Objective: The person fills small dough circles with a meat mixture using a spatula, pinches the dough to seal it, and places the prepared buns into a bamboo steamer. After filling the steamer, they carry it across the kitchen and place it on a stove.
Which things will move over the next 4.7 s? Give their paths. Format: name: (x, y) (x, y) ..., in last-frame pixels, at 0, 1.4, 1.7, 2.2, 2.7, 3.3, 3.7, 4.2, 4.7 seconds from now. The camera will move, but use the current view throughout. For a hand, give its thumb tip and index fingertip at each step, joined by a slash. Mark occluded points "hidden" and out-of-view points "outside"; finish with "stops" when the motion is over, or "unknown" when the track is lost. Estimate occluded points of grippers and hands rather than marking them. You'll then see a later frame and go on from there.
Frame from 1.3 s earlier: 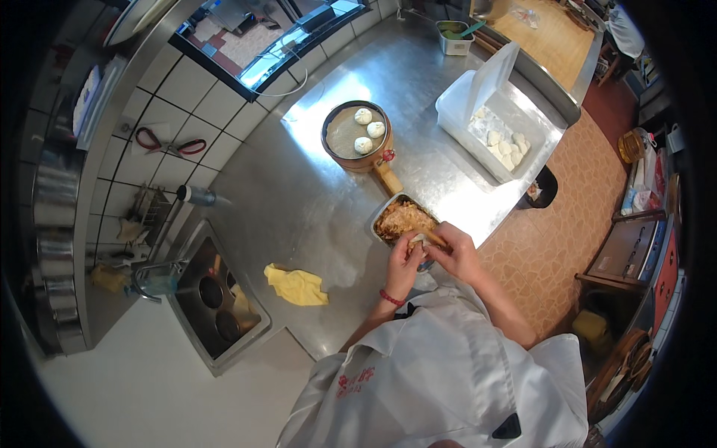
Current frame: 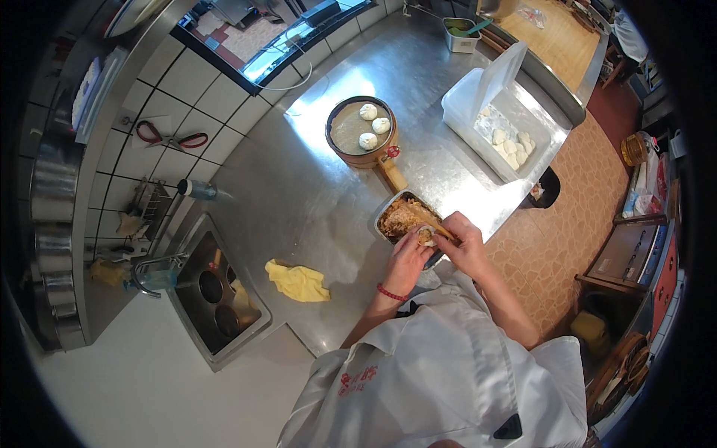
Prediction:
wooden spatula: (438, 228) (434, 232) (433, 232) (421, 230) (423, 209) (404, 232) (417, 220) (386, 212) (340, 114)
small white dough bun: (427, 236) (427, 240) (426, 239) (424, 238) (415, 235) (416, 244) (414, 234) (397, 223) (355, 125)
left hand: (418, 236)/(426, 223) (426, 237)/(427, 224) (425, 234)/(427, 226) (424, 234)/(425, 219) (395, 224)/(421, 221) (404, 217)/(422, 226) (401, 215)/(422, 227) (376, 200)/(405, 206) (353, 231)/(374, 232)
right hand: (439, 236)/(442, 230) (438, 240)/(435, 227) (438, 240)/(436, 228) (434, 241)/(432, 229) (425, 233)/(425, 233) (425, 244)/(423, 234) (426, 237)/(424, 225) (408, 220)/(407, 212) (358, 123)/(361, 120)

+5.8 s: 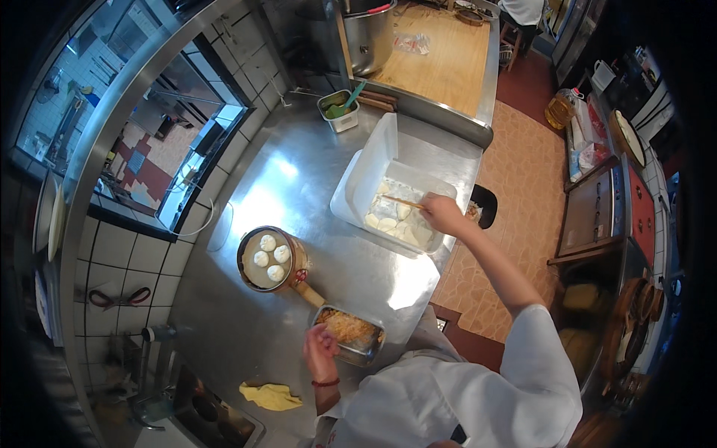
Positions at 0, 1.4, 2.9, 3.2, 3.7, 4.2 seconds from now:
wooden spatula: (404, 202) (360, 293) (321, 317) (327, 298) (362, 329) (344, 339)
small white dough bun: hidden (367, 306) (352, 354) (347, 342) (322, 357) (335, 368)
left hand: (309, 330)/(325, 328) (354, 313)/(373, 301) (332, 344)/(353, 321) (351, 346)/(349, 328) (318, 357)/(323, 346) (330, 367)/(332, 356)
right hand: (423, 212)/(425, 209) (370, 310)/(371, 301) (332, 329)/(336, 316) (341, 316)/(342, 308) (381, 337)/(374, 327) (367, 347)/(353, 335)

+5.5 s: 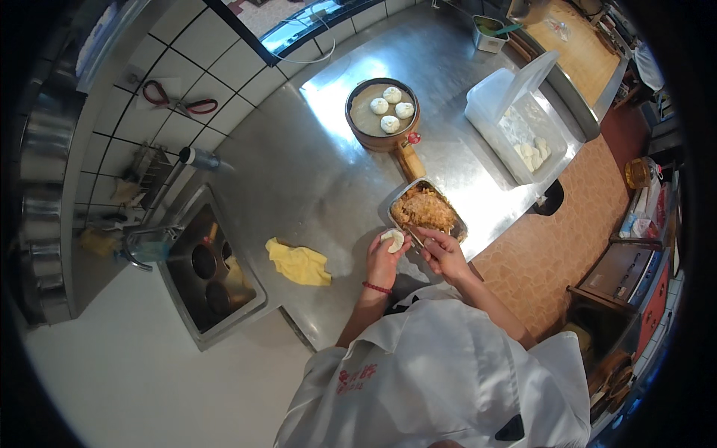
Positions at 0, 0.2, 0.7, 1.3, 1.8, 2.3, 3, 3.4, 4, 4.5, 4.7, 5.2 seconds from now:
wooden spatula: (418, 240) (426, 238) (437, 239) (425, 233) (430, 233) (419, 236) (417, 238) (446, 234) (429, 210) (438, 210) (447, 212) (430, 223)
small white dough bun: (392, 240) (405, 235) (404, 217) (407, 216) (375, 238) (388, 241) (403, 228) (397, 224) (421, 234) (424, 238) stops
left hand: (391, 237)/(396, 230) (392, 227)/(409, 221) (385, 208)/(406, 201) (402, 212)/(407, 203) (363, 234)/(372, 225) (386, 238)/(387, 229) (394, 219)/(401, 214) (395, 221)/(398, 212) (420, 231)/(427, 221) (423, 232)/(425, 214) (424, 233)/(430, 223) (428, 240)/(435, 228)
right hand: (427, 242)/(418, 231) (430, 248)/(425, 229) (456, 262)/(451, 248) (446, 256)/(440, 244) (447, 250)/(442, 239) (432, 253)/(425, 240) (440, 264)/(432, 247) (462, 261)/(457, 246) (435, 231)/(434, 229) (437, 237)/(439, 232) stops

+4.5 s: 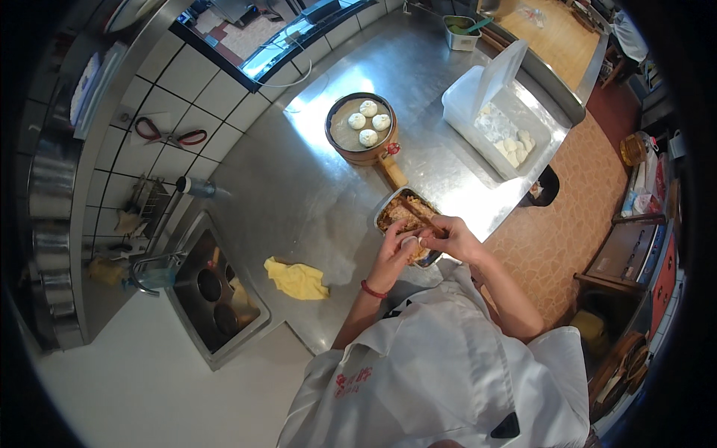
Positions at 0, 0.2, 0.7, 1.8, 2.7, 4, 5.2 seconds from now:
wooden spatula: (421, 217) (430, 218) (414, 231) (414, 225) (431, 217) (407, 232) (403, 238)
small white dough bun: (411, 245) (414, 241) (416, 246) (416, 239) (415, 231) (413, 233) (410, 241)
left hand: (409, 239)/(410, 222) (410, 240)/(416, 230) (417, 247)/(422, 234) (416, 242)/(419, 227) (407, 232)/(414, 217) (414, 233)/(414, 222) (397, 220)/(413, 228)

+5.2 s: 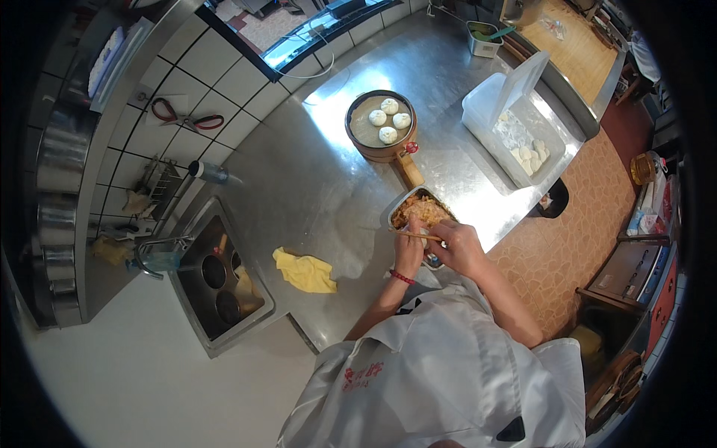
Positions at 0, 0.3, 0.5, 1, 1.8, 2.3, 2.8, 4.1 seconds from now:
wooden spatula: (417, 235) (430, 228) (429, 217) (425, 227) (377, 197) (352, 120) (361, 119) (504, 147)
small white dough bun: (423, 240) (422, 236) (425, 235) (421, 235) (390, 211) (363, 131) stops
left hand: (412, 217)/(426, 227) (407, 216)/(431, 225) (411, 218)/(430, 228) (409, 209)/(432, 220) (380, 203)/(395, 202) (346, 220)/(355, 212) (362, 223)/(368, 219) (436, 205)/(440, 203)
right hand: (434, 242)/(436, 235) (437, 237)/(440, 232) (436, 237)/(439, 230) (434, 234)/(433, 225) (394, 209)/(397, 203) (372, 134)/(372, 128) (373, 132)/(373, 128) (520, 160)/(518, 155)

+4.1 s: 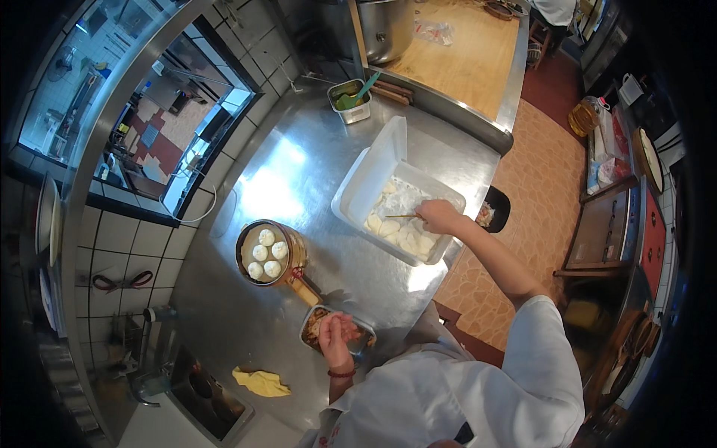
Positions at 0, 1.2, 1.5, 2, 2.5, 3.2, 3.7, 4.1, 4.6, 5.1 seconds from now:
wooden spatula: (403, 216) (380, 300) (358, 290) (304, 311) (361, 347) (348, 338) (348, 338) (349, 339) (345, 347) (343, 344)
small white dough circle: hidden (393, 312) (373, 334) (339, 351) (311, 363) (319, 360) (322, 359) stops
left hand: (334, 320)/(339, 314) (366, 297)/(387, 289) (348, 326)/(372, 318) (338, 346)/(345, 327) (307, 364)/(310, 350) (314, 360)/(323, 350) (319, 357)/(324, 351) stops
right hand: (424, 222)/(421, 217) (396, 314)/(392, 303) (370, 310)/(369, 299) (335, 329)/(336, 319) (374, 352)/(372, 348) (369, 351)/(355, 334) (363, 354)/(352, 340) (368, 352)/(359, 342) (364, 355)/(355, 347) (362, 351)/(352, 344)

